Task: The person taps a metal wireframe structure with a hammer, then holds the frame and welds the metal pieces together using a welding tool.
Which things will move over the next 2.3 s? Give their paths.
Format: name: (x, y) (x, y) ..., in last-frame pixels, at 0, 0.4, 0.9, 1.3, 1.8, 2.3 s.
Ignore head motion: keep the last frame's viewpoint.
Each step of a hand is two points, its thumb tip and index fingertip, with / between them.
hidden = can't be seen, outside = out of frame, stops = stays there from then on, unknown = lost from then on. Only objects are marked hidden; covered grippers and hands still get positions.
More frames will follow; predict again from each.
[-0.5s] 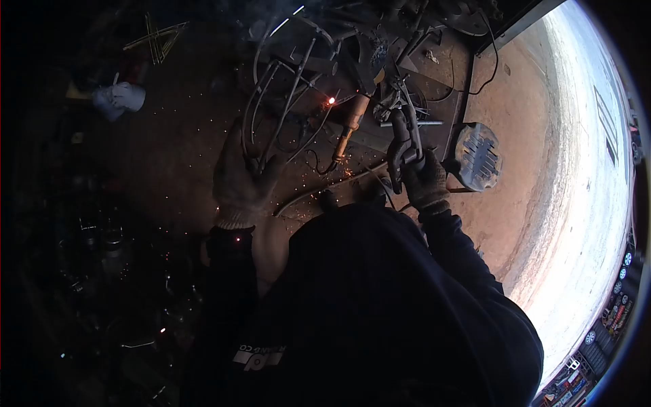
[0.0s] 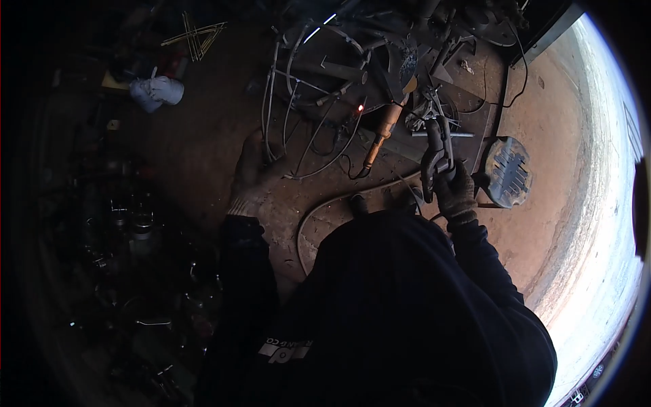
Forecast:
curved metal wireframe: (313, 102) (320, 110) (318, 119) (303, 104) (300, 89) (311, 83)
black welding electrode holder: (434, 155) (459, 153) (489, 151) (489, 166) (485, 178) (467, 170)
left hand: (290, 160)/(267, 130) (292, 175)/(285, 149) (303, 193)/(291, 142) (282, 148)/(300, 154) (317, 151)/(292, 122) (326, 138)/(300, 111)
right hand: (435, 175)/(441, 163) (452, 172)/(458, 159) (479, 166)/(479, 155) (478, 182)/(480, 170) (463, 185)/(464, 170) (444, 182)/(446, 162)

